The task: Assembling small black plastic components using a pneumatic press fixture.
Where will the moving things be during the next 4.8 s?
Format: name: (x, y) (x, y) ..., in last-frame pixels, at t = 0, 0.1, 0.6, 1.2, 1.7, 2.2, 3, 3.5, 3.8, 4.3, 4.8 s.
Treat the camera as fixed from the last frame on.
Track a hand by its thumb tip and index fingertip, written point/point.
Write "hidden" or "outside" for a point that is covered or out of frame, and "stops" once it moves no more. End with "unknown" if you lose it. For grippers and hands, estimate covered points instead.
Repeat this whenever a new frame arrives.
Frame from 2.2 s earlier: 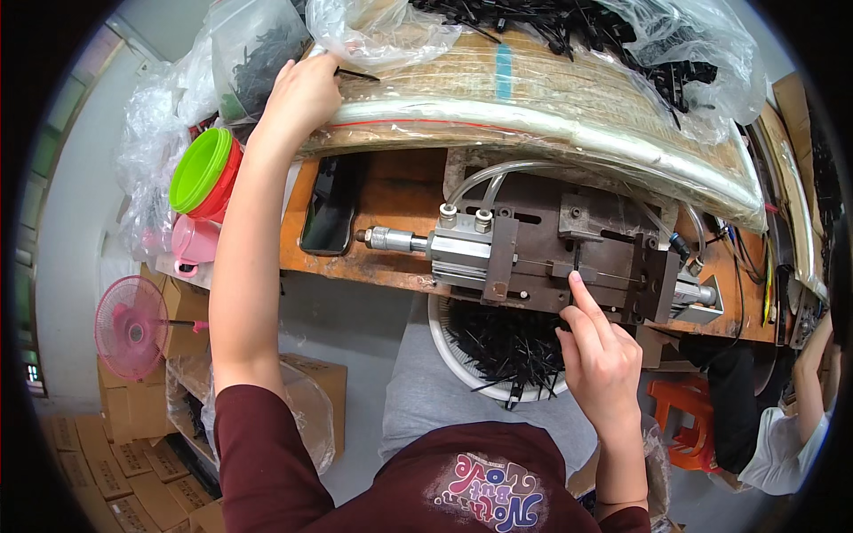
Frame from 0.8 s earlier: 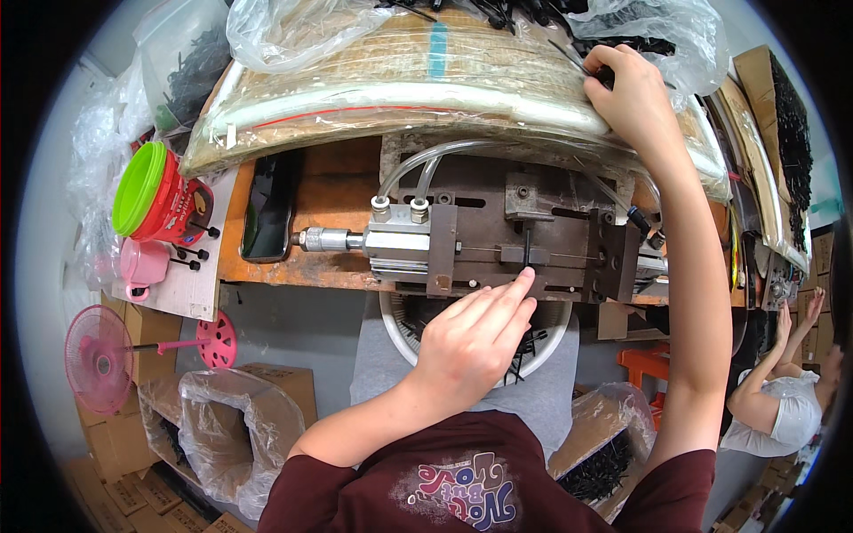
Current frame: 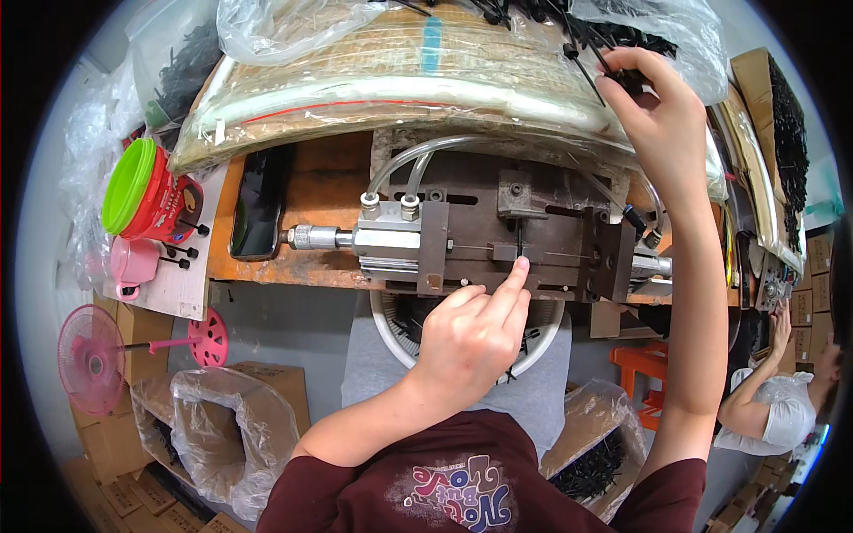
small bunch of black plastic stems: (624, 77) (638, 76) (596, 257) (551, 329) (567, 326) (593, 319) (581, 316) (567, 315) (566, 319) (576, 321) (586, 313)
black plastic stem part: hidden hidden hidden (523, 295) (519, 267) (518, 243) (517, 252) hidden hidden hidden hidden
black plastic stem part: hidden hidden (633, 260) (597, 344) (616, 347) (639, 338) (628, 311) (606, 314) (595, 329) (548, 318) (518, 241)
left hand: (515, 316)/(516, 297) (514, 312)/(515, 293) (554, 332)/(549, 293) (536, 356)/(541, 329) (506, 342)/(531, 315) (496, 322)/(510, 292) (512, 328)/(526, 306) (547, 362)/(568, 342) (545, 369)/(563, 347) (528, 365)/(529, 353) (510, 317)/(517, 297)
right hand: (608, 80)/(608, 64) (620, 84)/(621, 65) (584, 287)/(593, 260) (548, 352)/(542, 339) (574, 342)/(567, 326) (599, 340)/(593, 303) (596, 325)/(590, 283) (575, 338)/(564, 287) (581, 349)/(563, 295) (585, 342)/(585, 294) (595, 337)/(597, 291)

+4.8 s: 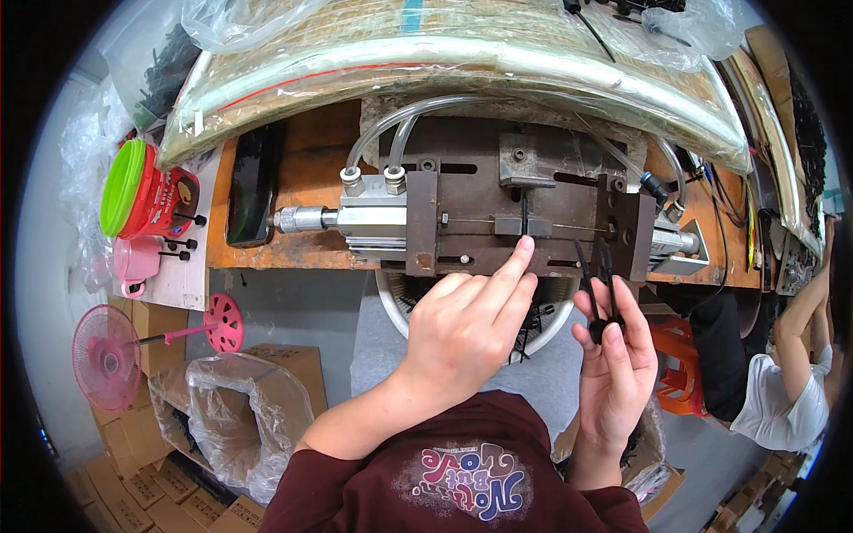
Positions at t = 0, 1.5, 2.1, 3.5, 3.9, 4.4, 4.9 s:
black plastic stem part: hidden (528, 230) (526, 215) (522, 267) hidden hidden hidden
black plastic stem part: hidden (496, 283) (474, 275) (518, 339) (519, 345) (520, 344) (519, 350)
left hand: (518, 303)/(525, 282) (507, 356)/(505, 328) (494, 342)/(484, 315) (482, 402)/(493, 379) (481, 406)/(490, 382) (484, 402)/(496, 381) (485, 406)/(497, 383)
right hand: (610, 328)/(613, 275) (527, 289)/(539, 247) (521, 297)/(529, 227) (546, 292)/(514, 298) (568, 268)/(531, 289) (561, 275)/(520, 300) (548, 297)/(511, 314)

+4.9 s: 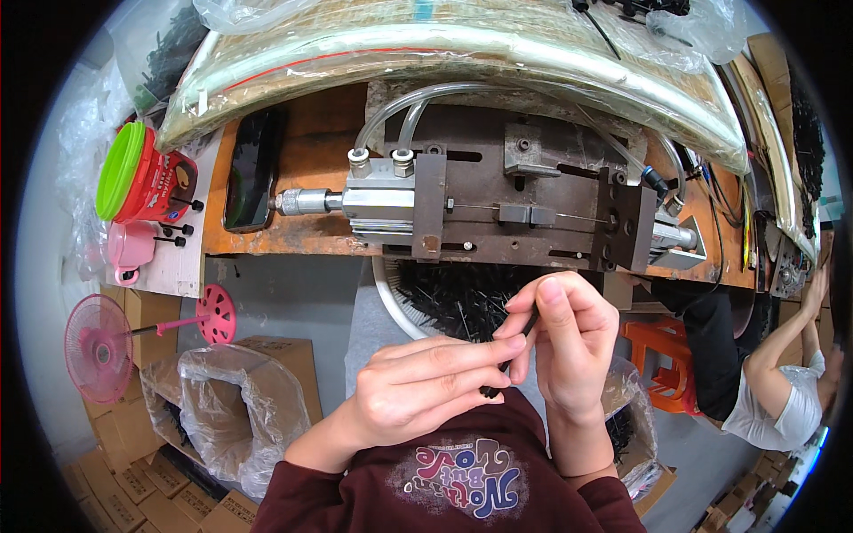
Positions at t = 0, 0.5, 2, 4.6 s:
black plastic stem part: (521, 337) (527, 330) (521, 341) (525, 218)
left hand: (486, 395)/(499, 370) (485, 389)/(499, 368) (488, 406)/(494, 377) (517, 312)/(518, 292)
right hand: (552, 283)/(514, 301) (563, 282)/(525, 286) (550, 298)/(521, 289) unknown

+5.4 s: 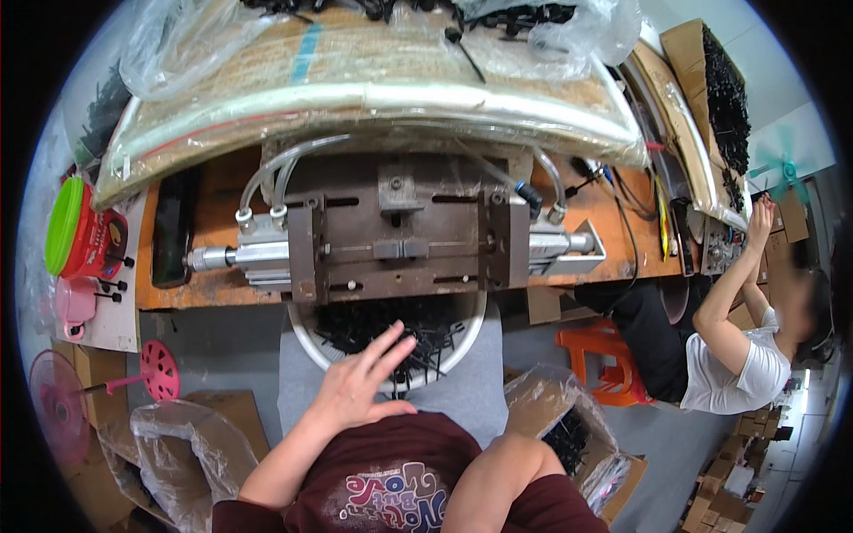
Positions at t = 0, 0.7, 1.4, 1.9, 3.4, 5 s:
round white plastic basket: (388, 330) (391, 326) (388, 327) (368, 330) stops
large clear plastic bag: (386, 16) (386, 16) (386, 16) (386, 16) outside hidden
large heap of black plastic parts: (393, 8) (393, 8) (393, 8) (393, 8) outside outside
left hand: (414, 406)/(410, 344) (310, 329)/(281, 306) (315, 346)/(279, 317) (310, 386)/(334, 411) unknown
right hand: outside (417, 373)/(388, 358) (397, 353)/(368, 304) (496, 56)/outside unknown

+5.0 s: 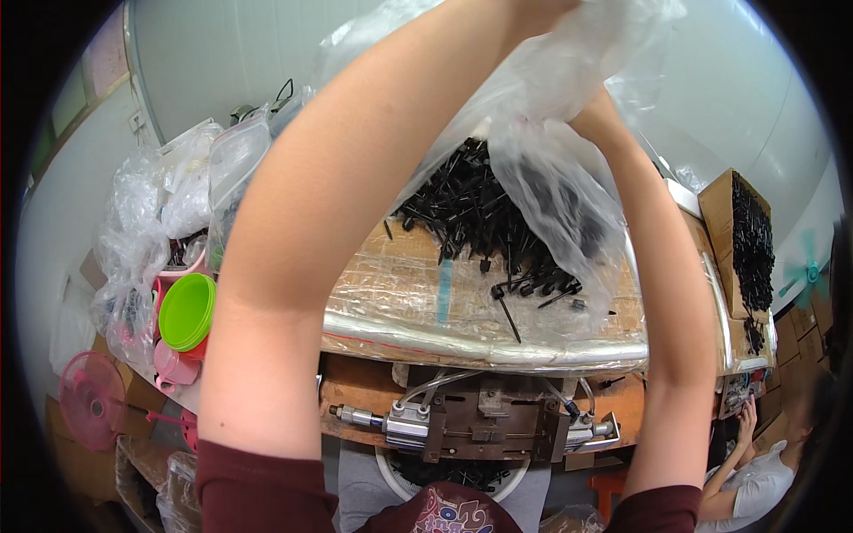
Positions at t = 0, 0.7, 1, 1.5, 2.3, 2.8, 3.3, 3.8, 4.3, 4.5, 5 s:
large clear plastic bag: (533, 87) (480, 93) (522, 95) (538, 89) (525, 96) (494, 136) (409, 269) (417, 156) (439, 120) (441, 109) (431, 94)
large heap of black plastic parts: (490, 213) (495, 220) (528, 220) (488, 204) (527, 196) (478, 211) (478, 211) (478, 211) (539, 253) (526, 237) (517, 233)
left hand: outside (531, 127)/(533, 88) (598, 74)/(584, 33) (563, 35)/outside (457, 176)/(435, 143) (389, 233)/(388, 243) (455, 418)/(476, 367) (488, 286)/(476, 211) (516, 117)/(501, 77) (482, 97)/(482, 81) (511, 48)/(511, 24)
right hand: (534, 104)/(545, 68) (542, 7)/(522, 1) (576, 16)/(552, 4) (544, 53)/(560, 34) (566, 26)/(579, 13) (496, 97)/(505, 75) (450, 292)/(442, 270) (479, 216)/(476, 175) (549, 92)/(528, 87) (548, 89)/(533, 83) (500, 62)/(547, 33)

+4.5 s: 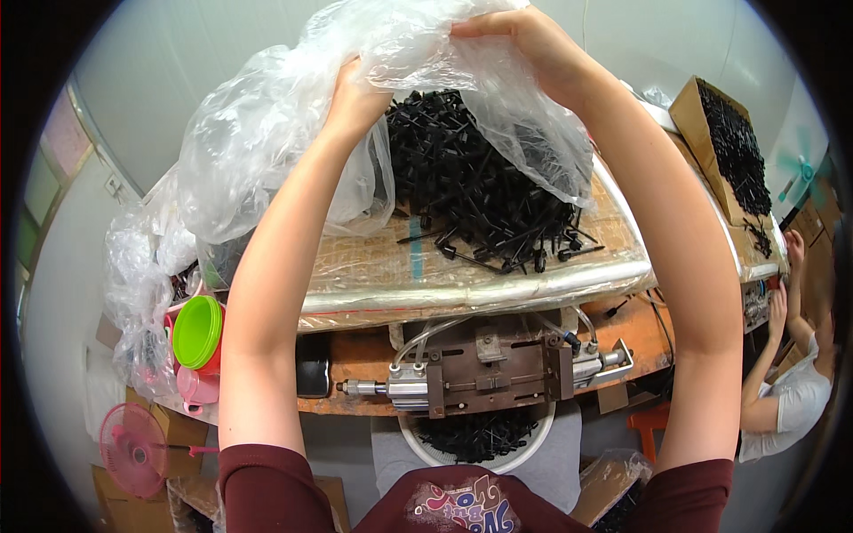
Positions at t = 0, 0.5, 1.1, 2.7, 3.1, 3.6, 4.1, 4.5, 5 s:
large clear plastic bag: (373, 87) (361, 76) (388, 40) (479, 36) (501, 23) (490, 21) (499, 27) (383, 57) (363, 55)
left hand: (401, 64)/(399, 50) (413, 12)/outside (402, 114)/(300, 67) (327, 136)/(332, 146) (336, 139)/(339, 152) (489, 60)/(454, 17) (438, 73)/(396, 18) (560, 54)/(513, 9) (481, 22)/outside
right hand: (450, 35)/(439, 35) (411, 27)/outside outside outside outside outside outside (488, 10)/outside (615, 275)/(590, 218)

